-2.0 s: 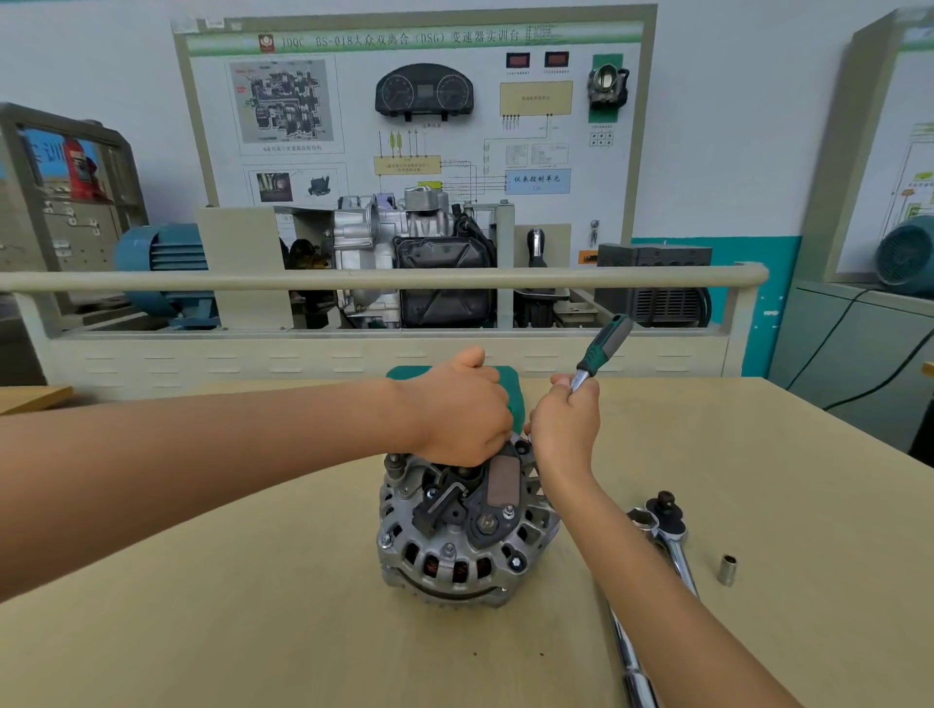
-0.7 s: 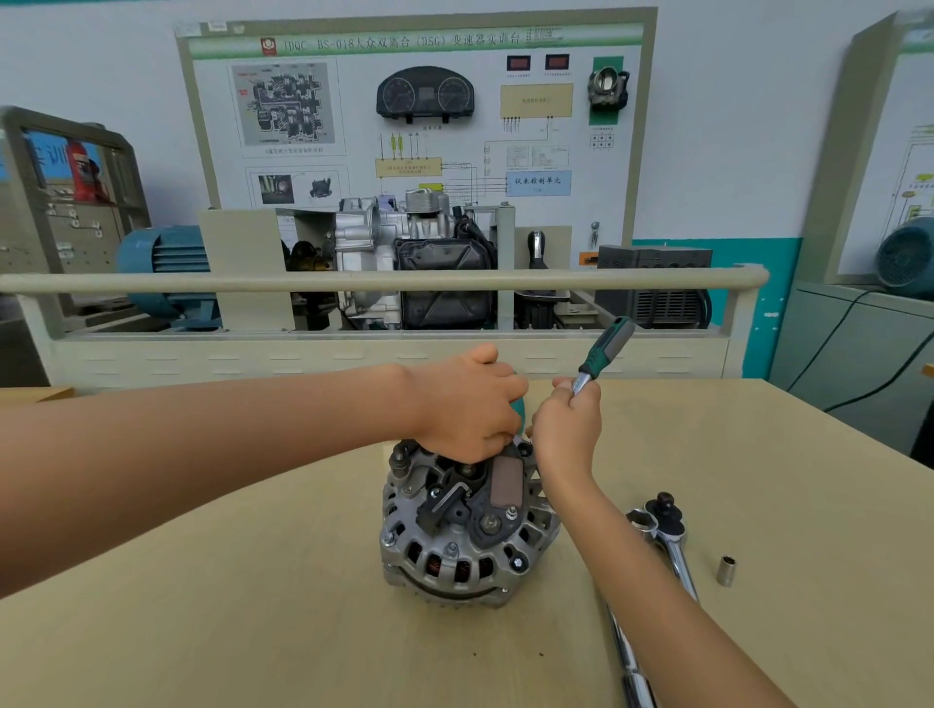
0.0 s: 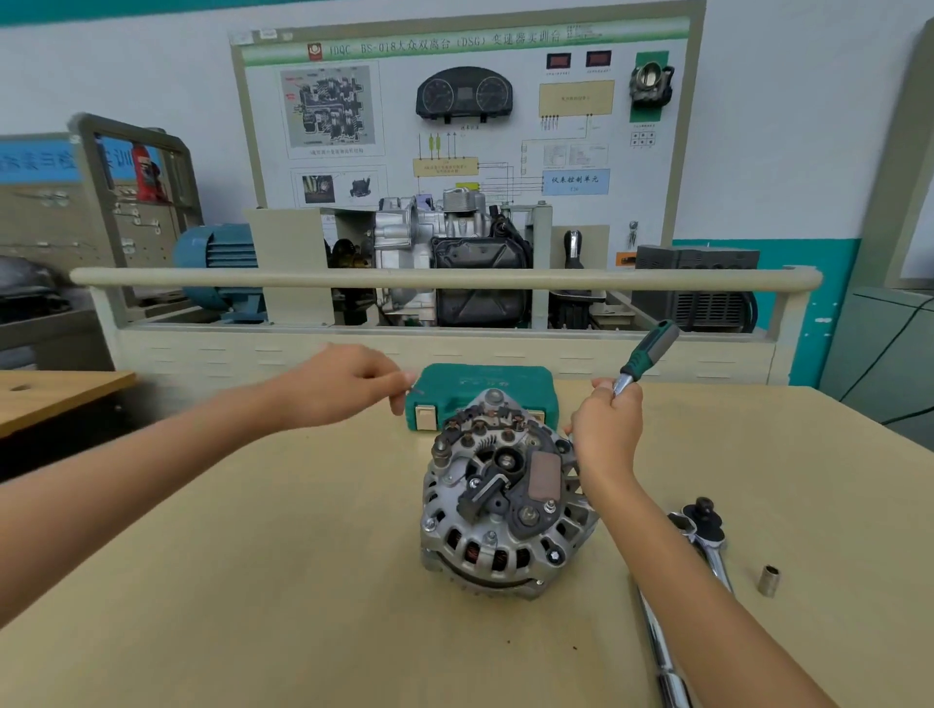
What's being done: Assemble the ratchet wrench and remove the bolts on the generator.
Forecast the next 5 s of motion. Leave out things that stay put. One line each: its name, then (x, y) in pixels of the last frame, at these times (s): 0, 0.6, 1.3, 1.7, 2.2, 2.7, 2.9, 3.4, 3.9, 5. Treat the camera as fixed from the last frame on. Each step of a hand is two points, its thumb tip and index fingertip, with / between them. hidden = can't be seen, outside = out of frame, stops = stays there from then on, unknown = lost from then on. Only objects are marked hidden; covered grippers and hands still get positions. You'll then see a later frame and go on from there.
green-handled ratchet wrench: (625, 381) (641, 387) (615, 365) (604, 367) (528, 368) (511, 367) (649, 395) (607, 365) (531, 358) (537, 365)
silver generator (alternator): (502, 498) (502, 498) (502, 498) (510, 500) (514, 502) (506, 504) (505, 508) (506, 506) (507, 504) (530, 503)
left hand: (417, 373)/(400, 413) (375, 548)/(379, 539) (482, 459)/(503, 429) (512, 478)/(539, 467) (560, 489)/(569, 460) (559, 498)/(553, 485) (560, 495)/(563, 485) (583, 488)/(567, 483) (575, 485)/(553, 478) (596, 483)/(585, 481)
right hand: (608, 380)/(596, 379) (625, 385)/(611, 381) (599, 349)/(578, 354) (590, 356)/(563, 366) (513, 359)/(488, 387) (500, 353)/(475, 383) (635, 376)/(592, 379) (584, 351)/(575, 377) (510, 345)/(524, 376) unknown

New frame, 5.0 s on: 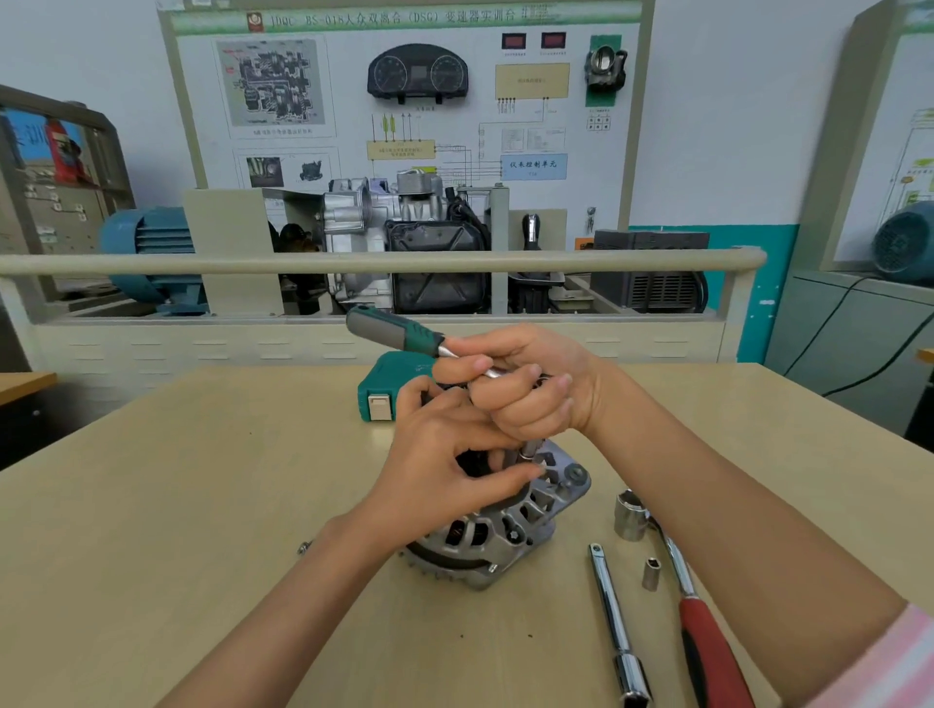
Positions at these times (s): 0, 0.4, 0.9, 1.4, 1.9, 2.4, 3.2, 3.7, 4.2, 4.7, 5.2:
green-handled ratchet wrench: (482, 338) (484, 341) (605, 362) (502, 335) (495, 341) (644, 386) (543, 334) (477, 354) (655, 396) (611, 355) (467, 357)
left hand: (548, 462)/(537, 461) (543, 470)/(532, 463) (542, 460)/(539, 450) (551, 461)/(526, 464) (551, 466)/(540, 454) (551, 462)/(543, 449) (549, 454)/(543, 453) (550, 456)/(552, 444) (548, 454)/(542, 448) (550, 457)/(542, 451) (554, 455)/(549, 447)

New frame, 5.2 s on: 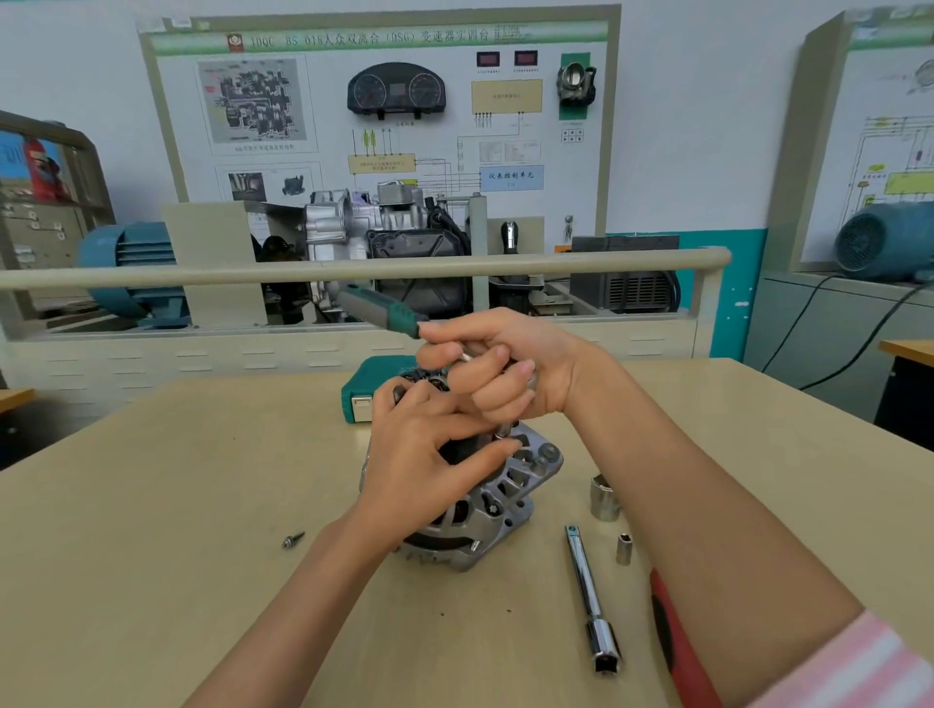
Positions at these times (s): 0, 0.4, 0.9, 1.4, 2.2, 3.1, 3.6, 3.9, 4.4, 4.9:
green-handled ratchet wrench: (435, 337) (450, 328) (589, 352) (471, 323) (549, 334) (433, 336) (504, 317) (604, 363) (460, 325) (472, 319)
right hand: (409, 331)/(446, 355) (435, 318)/(463, 347) (568, 333)/(552, 347) (449, 312)/(472, 334) (540, 314)/(523, 330) (418, 332)/(456, 356) (491, 303)/(492, 327) (582, 341)/(566, 341) (438, 319)/(464, 339) (451, 308)/(468, 333)

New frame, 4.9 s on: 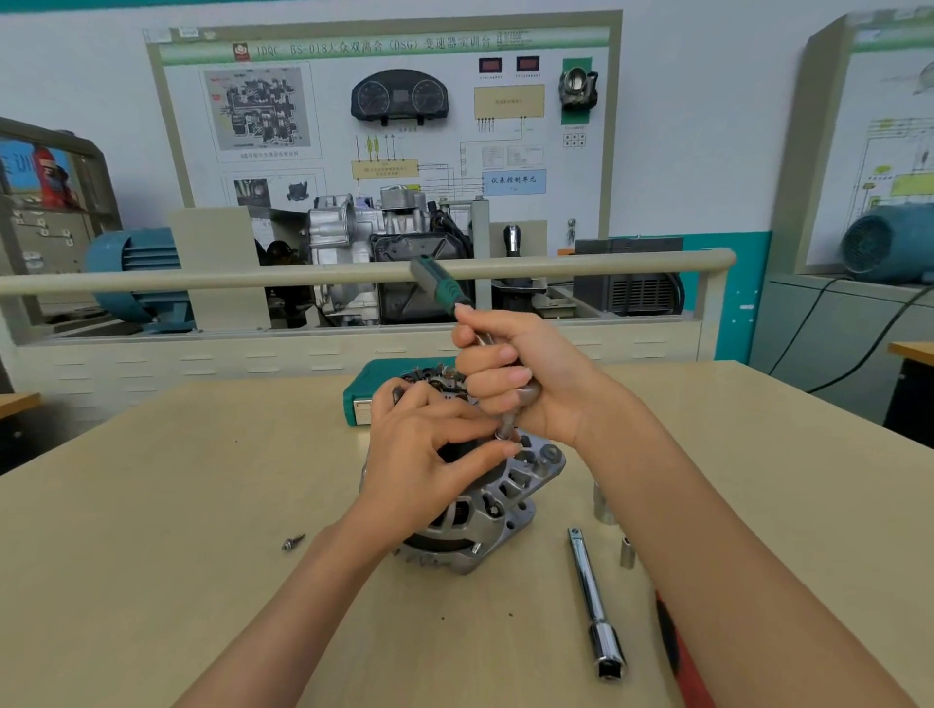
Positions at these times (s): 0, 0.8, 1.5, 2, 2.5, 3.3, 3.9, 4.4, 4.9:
green-handled ratchet wrench: (471, 317) (478, 326) (594, 358) (452, 333) (521, 325) (487, 323) (521, 320) (591, 345) (469, 323)
left hand: (525, 433)/(519, 435) (524, 438)/(523, 430) (517, 440)/(521, 420) (520, 439)/(511, 446) (523, 444)/(520, 429) (518, 434)/(524, 420) (524, 437)/(523, 417) (512, 429)/(516, 414) (525, 440)/(515, 449)
right hand: (450, 307)/(468, 331) (453, 316)/(477, 334) (571, 338)/(559, 351) (434, 325)/(458, 346) (506, 300)/(504, 328) (466, 311)/(491, 337) (505, 305)/(518, 329) (568, 321)/(545, 339) (450, 311)/(473, 337)

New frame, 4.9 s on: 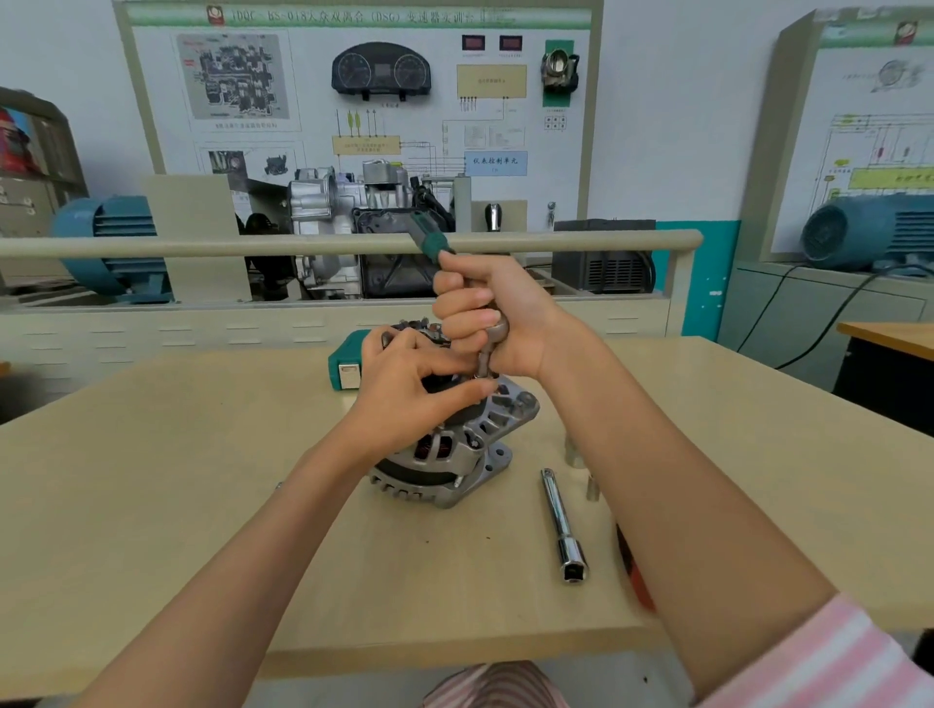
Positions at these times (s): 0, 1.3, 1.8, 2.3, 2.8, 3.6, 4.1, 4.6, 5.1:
green-handled ratchet wrench: (454, 269) (505, 270) (551, 282) (436, 273) (557, 295) (452, 270) (546, 278) (439, 271) (572, 297)
left hand: (503, 377)/(494, 384) (498, 380)/(495, 367) (486, 379)/(488, 354) (491, 380)/(488, 375) (477, 385)/(480, 366) (498, 393)/(488, 386) (481, 383)/(486, 388) (504, 387)/(485, 384) (485, 382)/(496, 374)
right hand: (436, 259)/(458, 280) (495, 256)/(492, 279) (525, 266)/(503, 286) (420, 266)/(437, 288) (539, 280)/(509, 297) (436, 261)/(446, 293) (530, 266)/(507, 295) (421, 260)/(438, 288) (554, 275)/(525, 295)

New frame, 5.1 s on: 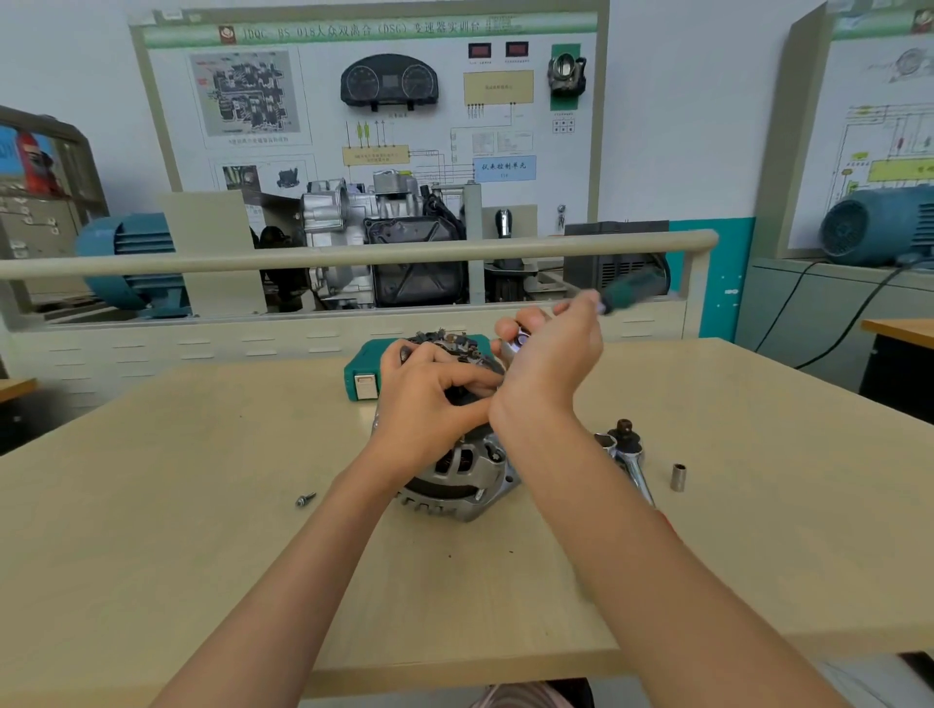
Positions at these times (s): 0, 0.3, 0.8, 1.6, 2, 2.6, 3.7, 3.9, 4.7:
green-handled ratchet wrench: (593, 307) (561, 291) (467, 286) (556, 298) (473, 288) (606, 330) (566, 297) (588, 315) (563, 303)
right hand: (573, 285)/(545, 306) (549, 276)/(532, 294) (455, 273)/(456, 293) (530, 289)/(530, 288) (454, 282)/(450, 297) (566, 317)/(562, 309) (548, 280)/(540, 289) (565, 300)/(560, 306) (548, 285)/(547, 295)

